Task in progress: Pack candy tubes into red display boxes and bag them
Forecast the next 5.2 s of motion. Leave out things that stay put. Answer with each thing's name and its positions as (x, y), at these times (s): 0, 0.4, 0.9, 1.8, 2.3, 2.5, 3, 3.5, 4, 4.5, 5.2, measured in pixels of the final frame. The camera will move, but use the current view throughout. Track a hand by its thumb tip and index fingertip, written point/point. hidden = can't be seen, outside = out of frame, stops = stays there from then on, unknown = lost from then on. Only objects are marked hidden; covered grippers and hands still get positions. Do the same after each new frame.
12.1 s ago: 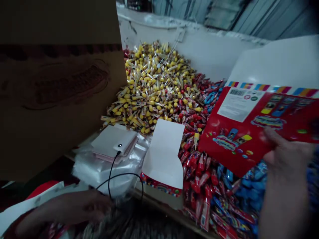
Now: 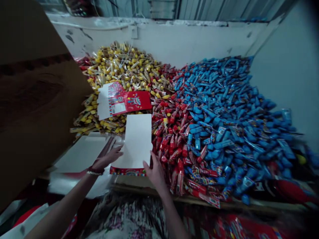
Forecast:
open display box with white interior: (135, 147) (110, 161) (138, 149) (131, 146) stops
red cardboard insert: hidden hidden hidden hidden hidden (88, 153) (77, 155) (103, 145) (124, 165) (134, 160) (136, 167)
left hand: (127, 149)/(126, 145) (97, 163)/(97, 155) (125, 152)/(127, 144) (82, 127)/(87, 127) unknown
right hand: (146, 163)/(150, 151) (126, 197)/(125, 177) (148, 169)/(146, 159) (165, 146)/(175, 140) (90, 175)/(84, 165) (87, 167)/(87, 165) (88, 152)/(88, 154) (118, 146)/(123, 148) (138, 167)/(150, 153) (144, 159)/(150, 149) (140, 160)/(148, 154)

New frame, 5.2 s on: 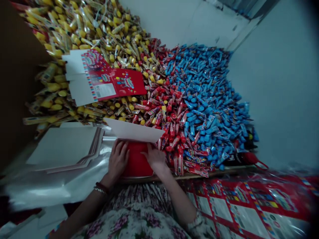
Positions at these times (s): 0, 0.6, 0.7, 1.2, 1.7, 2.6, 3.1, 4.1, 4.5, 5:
flat red printed carton: (104, 80) (104, 80) (104, 80) (104, 80) (109, 63) (178, 94) stops
bunch of yellow candy tubes: hidden hidden hidden hidden hidden hidden hidden hidden (114, 84) (157, 65)
bunch of yellow candy tubes: hidden hidden hidden hidden hidden hidden hidden hidden (62, 75) (99, 74)
left hand: (129, 150)/(129, 141) (139, 156)/(138, 147) (140, 157)/(138, 147) (98, 115)/(96, 106) (104, 77)/(108, 68) (81, 89)/(84, 86) (103, 90)/(95, 82) (79, 90)/(77, 87) (69, 75)/(68, 74) (104, 81)/(105, 83)
right hand: (143, 152)/(149, 144) (149, 154)/(146, 151) (148, 156)/(143, 151) (177, 130)/(175, 127) (156, 102)/(154, 101) (178, 106)/(177, 107) (119, 101)/(109, 95) (111, 101)/(104, 98) (114, 77)/(116, 77) (155, 53)/(157, 55)

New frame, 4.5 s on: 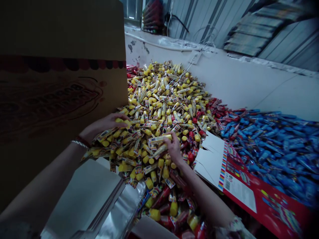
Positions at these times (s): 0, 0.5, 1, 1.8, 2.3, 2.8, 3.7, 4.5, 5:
bunch of yellow candy tubes: (160, 143) (252, 180) outside outside outside outside outside outside outside
bunch of yellow candy tubes: (124, 123) (152, 125) (79, 209) outside outside outside outside outside outside
left hand: (128, 125)/(129, 122) (152, 133)/(153, 133) (80, 209)/(79, 204) outside outside outside outside outside outside
right hand: (165, 137)/(166, 136) (256, 163)/(253, 161) outside outside outside outside outside outside outside

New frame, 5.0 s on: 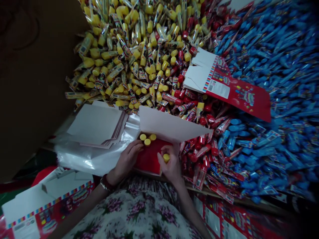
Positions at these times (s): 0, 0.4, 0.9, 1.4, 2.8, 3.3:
bunch of yellow candy tubes: (159, 149) (152, 150) (152, 148) (151, 145) stops
left hand: (138, 148)/(143, 145) (139, 149)/(146, 146) (136, 150)/(138, 145) (139, 148)/(144, 144) (135, 147)/(142, 139) (154, 92)/(153, 84)
right hand: (158, 155)/(159, 150) (151, 161)/(148, 159) (154, 157)/(150, 154) (152, 159)/(143, 155) (216, 97)/(222, 81) (163, 88)/(155, 82)

